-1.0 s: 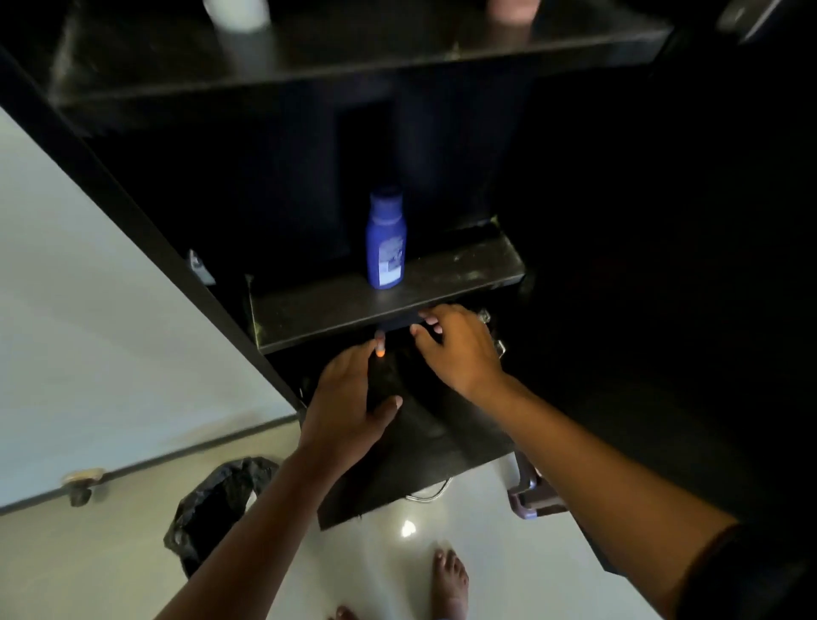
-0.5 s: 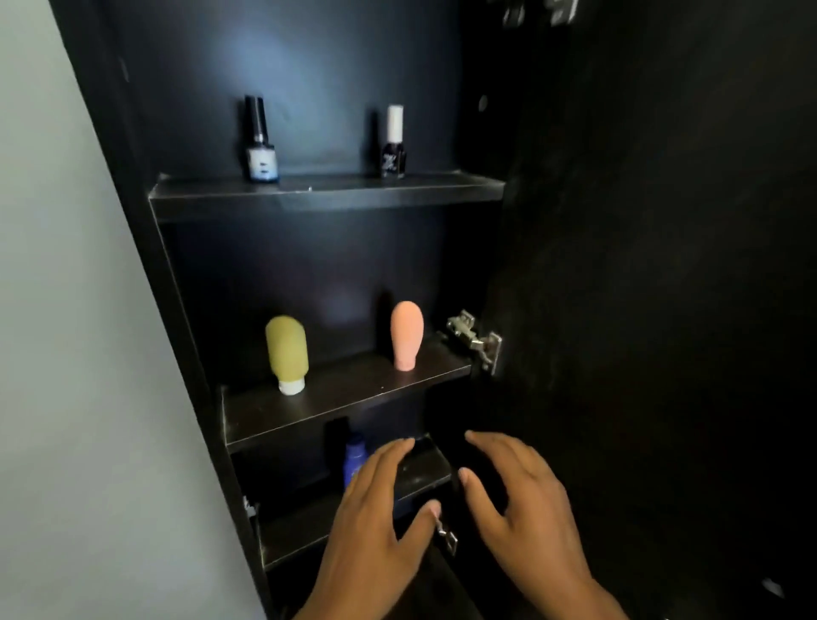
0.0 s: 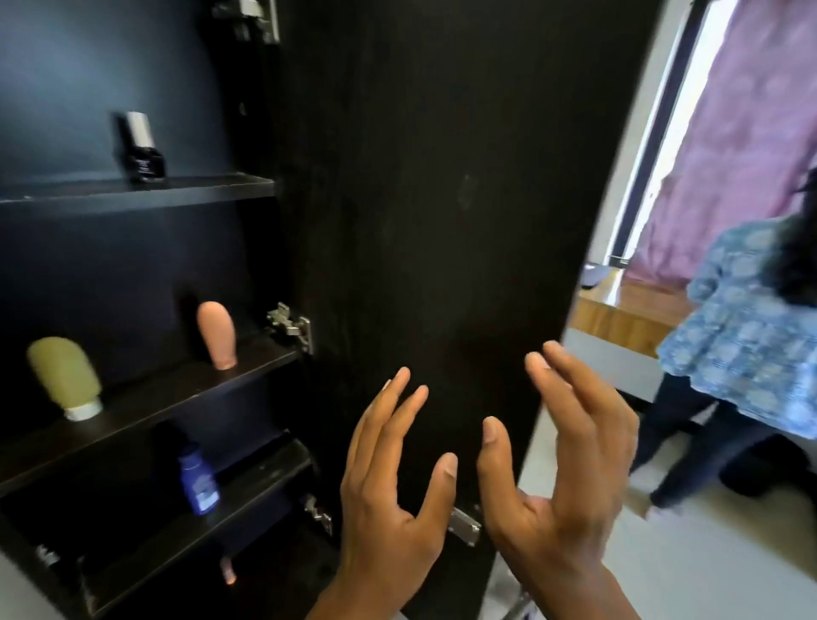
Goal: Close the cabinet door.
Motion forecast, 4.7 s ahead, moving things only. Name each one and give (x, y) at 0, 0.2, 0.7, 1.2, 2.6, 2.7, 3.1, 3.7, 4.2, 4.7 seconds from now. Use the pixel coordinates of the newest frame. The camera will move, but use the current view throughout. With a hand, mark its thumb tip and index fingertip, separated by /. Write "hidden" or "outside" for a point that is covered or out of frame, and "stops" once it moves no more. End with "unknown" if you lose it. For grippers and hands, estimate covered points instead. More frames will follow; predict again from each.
dark mirrored cabinet door: (447, 268) (447, 268) (447, 268) (404, 363) (182, 434) (174, 416) (168, 367) (169, 313) (167, 286) (165, 274)
left hand: (450, 454)/(423, 386) (508, 452)/(468, 386) (506, 520)/(455, 478) (544, 541)/(488, 489) outside outside outside outside outside outside
right hand: (493, 420)/(533, 368) (550, 418)/(594, 363) (528, 464)/(519, 455) (507, 463)/(511, 442) (188, 619)/(181, 609) (142, 614)/(136, 606) (59, 582)/(55, 571) (15, 539)/(20, 544) (3, 519)/(15, 533) (2, 524)/(24, 518)

